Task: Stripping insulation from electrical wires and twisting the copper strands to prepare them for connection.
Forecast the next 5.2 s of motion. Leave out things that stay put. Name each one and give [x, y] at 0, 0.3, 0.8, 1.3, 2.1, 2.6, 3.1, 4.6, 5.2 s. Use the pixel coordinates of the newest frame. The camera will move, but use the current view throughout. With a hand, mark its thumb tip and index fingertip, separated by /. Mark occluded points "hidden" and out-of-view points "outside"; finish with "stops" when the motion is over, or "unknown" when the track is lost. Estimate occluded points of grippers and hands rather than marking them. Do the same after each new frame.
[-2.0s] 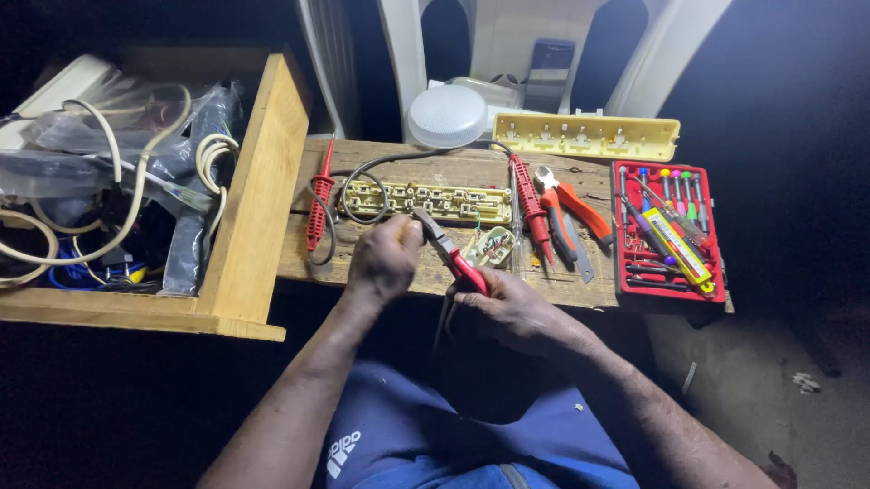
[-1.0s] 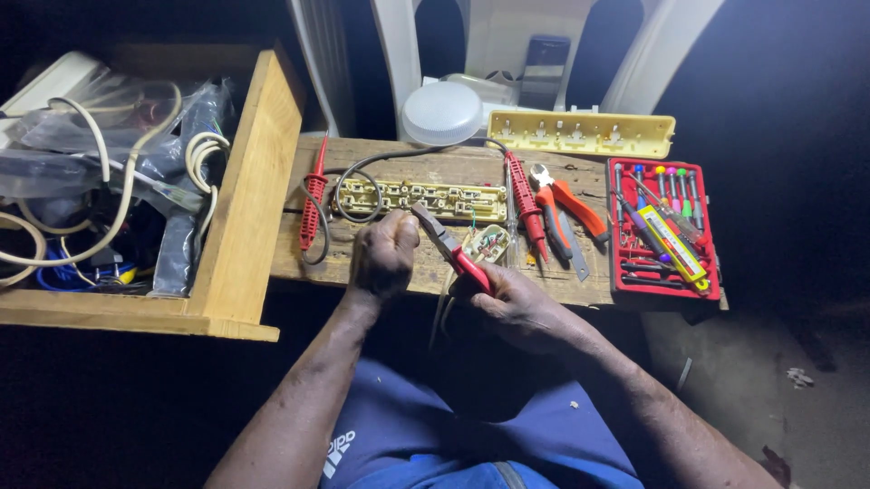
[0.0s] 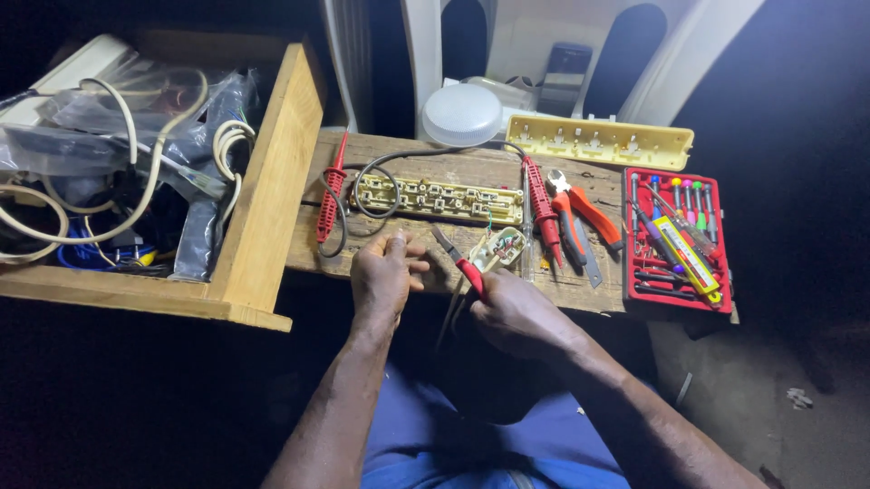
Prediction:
red-handled combination pliers: [462, 262] [458, 264] [471, 261] [567, 241] [599, 226] stops
short white wire with copper strands: [402, 234] [400, 243] [385, 242] [386, 238] [379, 238] [378, 241] [387, 251] [420, 256] [425, 260]
left hand: [400, 236]/[413, 237] [403, 244]/[416, 248] [388, 246]/[403, 249] [384, 245]/[392, 244] [380, 242]/[385, 240] [376, 250]/[378, 237] [384, 258]/[388, 243] [426, 262]/[417, 245] [429, 268]/[420, 256]
right hand: [472, 307]/[480, 306] [467, 312]/[476, 306] [471, 307]/[478, 303] [558, 285]/[558, 273] [583, 243]/[604, 239] [463, 244]/[464, 240] [446, 239]/[445, 231] [487, 253]/[489, 254] [489, 248]/[493, 252]

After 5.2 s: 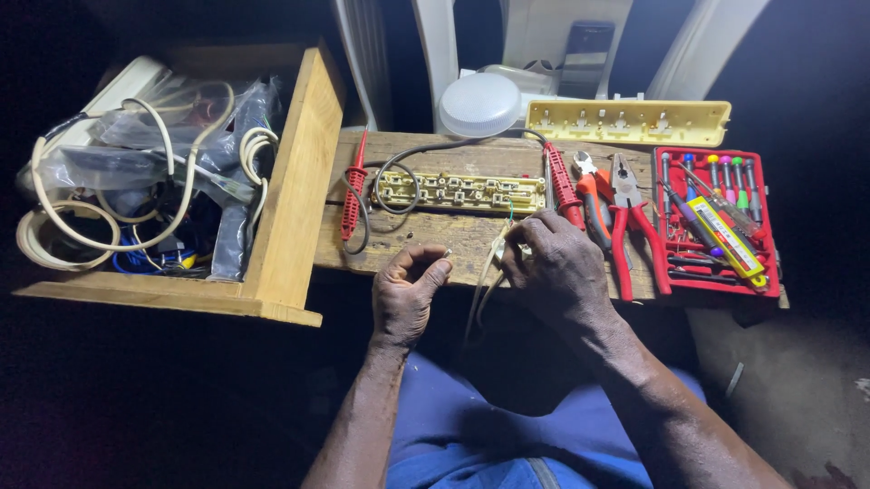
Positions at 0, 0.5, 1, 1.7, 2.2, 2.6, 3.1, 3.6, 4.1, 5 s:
short white wire with copper strands: [446, 254] [452, 255] [452, 239] [475, 226] [467, 233] [462, 229] [468, 230] [485, 219] [492, 204] [496, 198]
left hand: [450, 261]/[441, 251] [455, 257]/[451, 237] [449, 237]/[461, 230] [473, 224]/[479, 217] [458, 222]/[462, 214] [458, 229]/[461, 220] [463, 230]/[465, 222] [462, 221]/[464, 215] [465, 215]/[461, 209] [480, 212]/[473, 202]
right hand: [508, 239]/[512, 243] [507, 243]/[512, 244] [500, 239]/[496, 235] [493, 234]/[493, 232] [486, 241]/[489, 234] [460, 247]/[465, 225] [465, 236]/[471, 226] [491, 220]/[495, 213] [500, 201]/[500, 190] [504, 199]/[503, 188]

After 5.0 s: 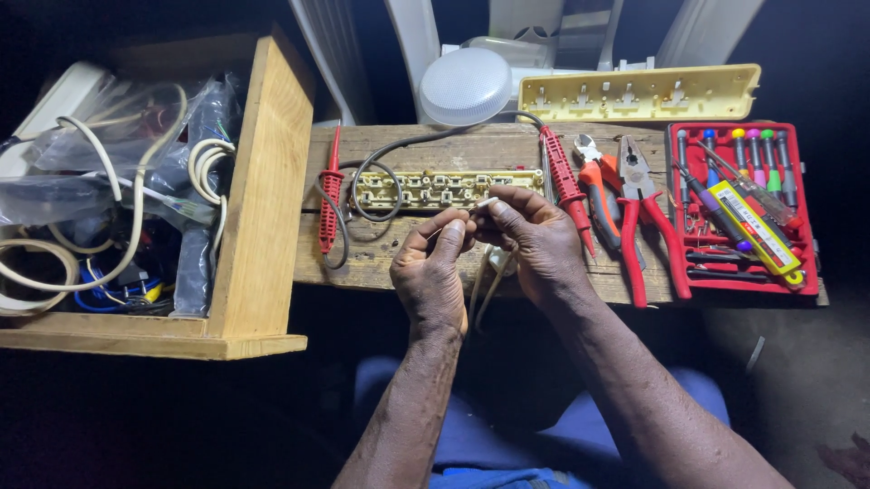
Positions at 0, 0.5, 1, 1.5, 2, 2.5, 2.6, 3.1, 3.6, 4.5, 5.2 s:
short white wire with copper strands: [483, 204] [484, 202] [482, 204] [477, 206] [474, 210] [472, 212] [474, 213] [456, 217] [452, 222] [444, 228] [448, 241]
left hand: [465, 222]/[456, 211] [467, 222]/[460, 209] [467, 223]/[460, 210] [465, 219]/[460, 208] [466, 221]/[458, 212] [456, 219]/[436, 211] [455, 220]/[435, 210] [449, 220]/[431, 208] [451, 226]/[442, 206] [440, 227]/[440, 213] [445, 232]/[442, 214]
right hand: [491, 205]/[490, 191] [493, 203]/[492, 191] [491, 204]/[490, 191] [485, 207]/[486, 191] [482, 210]/[483, 195] [481, 212]/[483, 198] [484, 212]/[485, 195] [480, 214]/[478, 197] [467, 220]/[461, 223] [468, 234]/[471, 229] [458, 246]/[460, 249]

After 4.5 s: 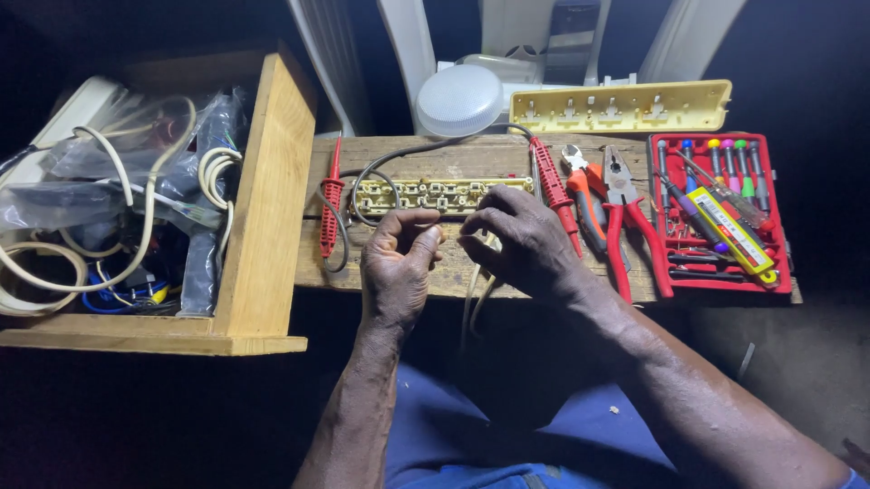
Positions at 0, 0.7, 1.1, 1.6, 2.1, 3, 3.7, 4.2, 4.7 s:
short white wire with copper strands: [442, 230] [445, 241] [440, 237] [453, 237] [452, 233] [455, 228] [467, 225] [468, 216] [437, 230]
left hand: [438, 228]/[438, 215] [442, 232]/[440, 215] [437, 233]/[433, 222] [448, 234]/[446, 220] [452, 231]/[450, 217] [447, 227]/[433, 218] [470, 245]/[447, 224] [476, 231]/[469, 227] [431, 230]/[427, 230]
right hand: [464, 234]/[467, 229] [454, 246]/[456, 249] [466, 244]/[464, 229] [469, 240]/[467, 237] [487, 211]/[469, 247] [469, 241]/[464, 225] [476, 211]/[476, 206] [481, 221]/[479, 217] [503, 210]/[507, 207]

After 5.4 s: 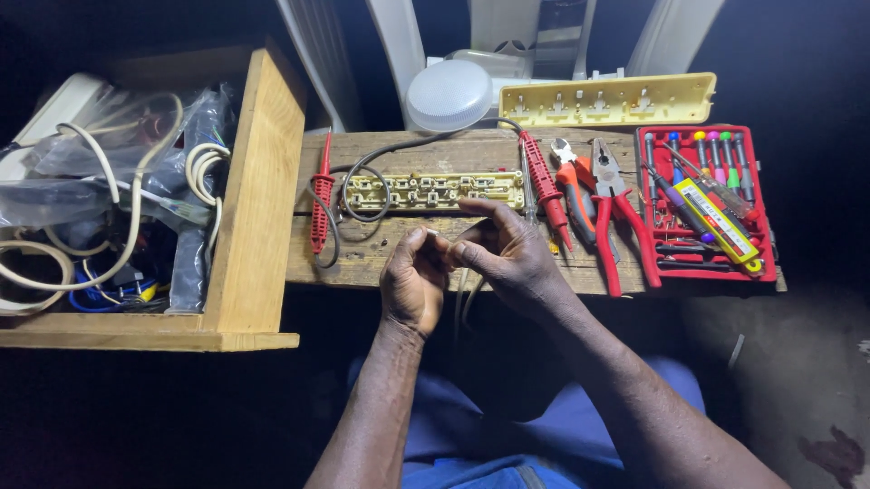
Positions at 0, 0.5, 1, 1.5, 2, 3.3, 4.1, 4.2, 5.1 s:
short white wire with copper strands: [432, 234] [435, 236] [439, 236] [439, 236] [446, 240] stops
left hand: [422, 230]/[431, 236] [423, 231]/[433, 236] [428, 232]/[434, 236] [431, 232]/[434, 236] [438, 236]/[441, 235] [449, 245]/[451, 238] [444, 235]/[446, 233] [441, 232]/[447, 232] [445, 236]/[446, 225]

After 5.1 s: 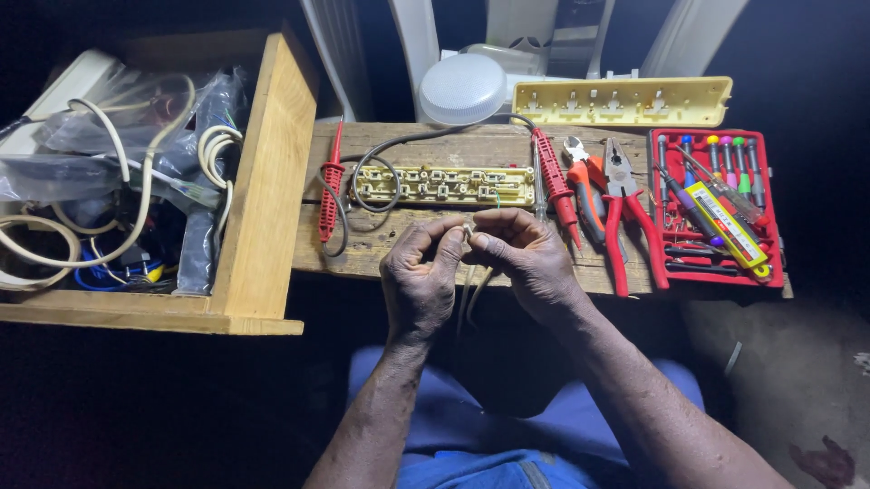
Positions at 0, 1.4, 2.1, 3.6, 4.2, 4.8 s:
short white wire with copper strands: [466, 231] [369, 224] [383, 226] [453, 232] [462, 238] hidden
small white cartridge fuse: [402, 245] [402, 245] hidden hidden hidden [462, 221]
left hand: [460, 228]/[462, 217] [371, 229]/[378, 225] [385, 231]/[391, 227] [451, 234]/[457, 232] [464, 236]/[466, 238] [454, 228]/[458, 209]
right hand: [470, 239]/[473, 216] [448, 230]/[444, 219] [404, 248]/[409, 232] [463, 236]/[477, 219] [464, 235]/[510, 227] [467, 215]/[484, 206]

